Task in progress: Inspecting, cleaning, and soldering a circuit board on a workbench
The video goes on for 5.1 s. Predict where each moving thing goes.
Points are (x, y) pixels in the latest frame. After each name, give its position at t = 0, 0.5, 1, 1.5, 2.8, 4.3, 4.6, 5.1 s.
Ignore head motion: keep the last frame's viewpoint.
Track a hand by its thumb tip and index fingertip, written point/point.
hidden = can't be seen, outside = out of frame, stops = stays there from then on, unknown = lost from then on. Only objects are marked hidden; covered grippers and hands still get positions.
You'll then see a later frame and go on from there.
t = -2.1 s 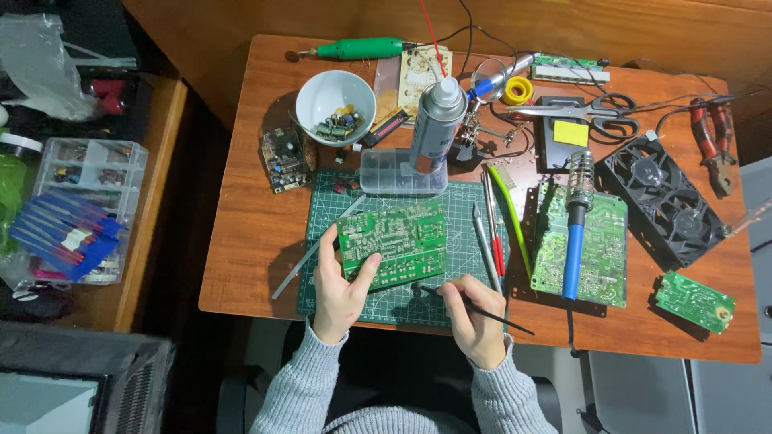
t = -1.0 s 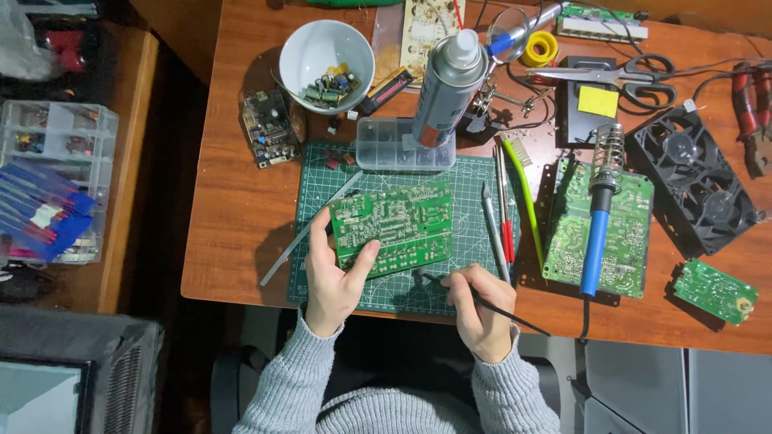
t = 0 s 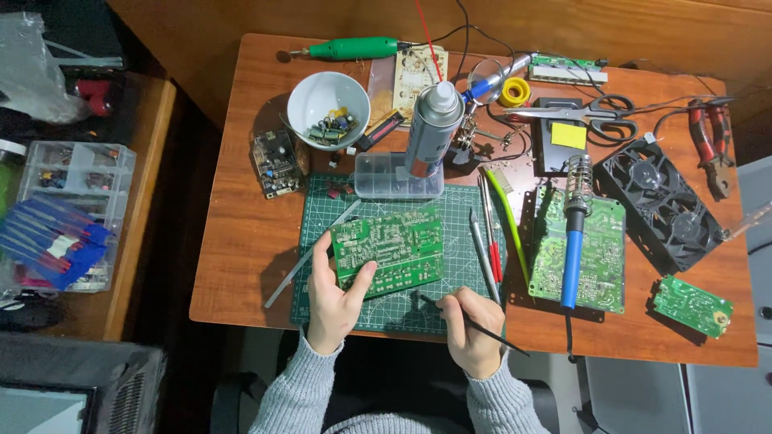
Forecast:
right hand: (451, 295)/(440, 310) (456, 296)/(438, 305) (462, 292)/(443, 308) (462, 292)/(443, 306) (466, 299)/(436, 309) (463, 287)/(445, 303) (454, 286)/(442, 299) (474, 292)/(445, 299)

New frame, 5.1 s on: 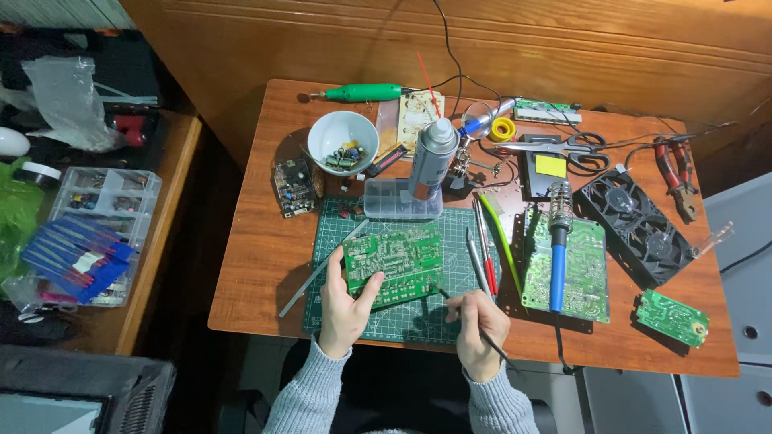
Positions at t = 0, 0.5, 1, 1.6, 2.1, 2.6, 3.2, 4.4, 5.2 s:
right hand: (471, 296)/(445, 305) (463, 291)/(446, 294) (465, 292)/(446, 300) (451, 294)/(445, 318) stops

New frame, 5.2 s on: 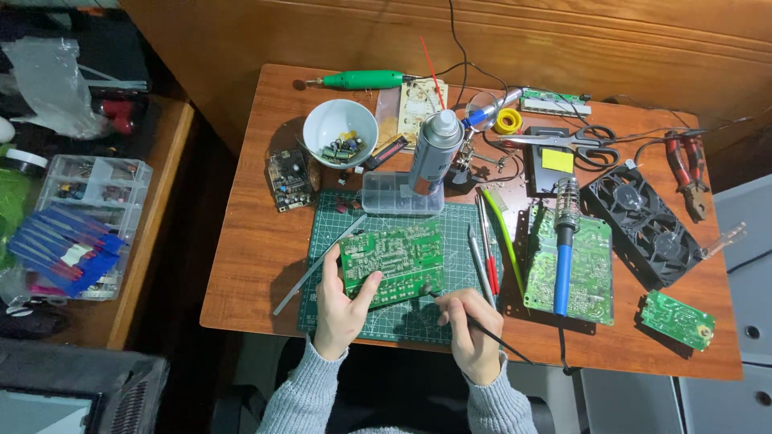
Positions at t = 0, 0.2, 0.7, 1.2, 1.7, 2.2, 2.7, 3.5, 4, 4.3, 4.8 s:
right hand: (456, 296)/(436, 304) (462, 297)/(438, 306) (451, 298)/(434, 302) (452, 299)/(439, 318) (450, 297)/(437, 313) (452, 297)/(439, 305) (448, 299)/(439, 320) (447, 299)/(437, 313) stops

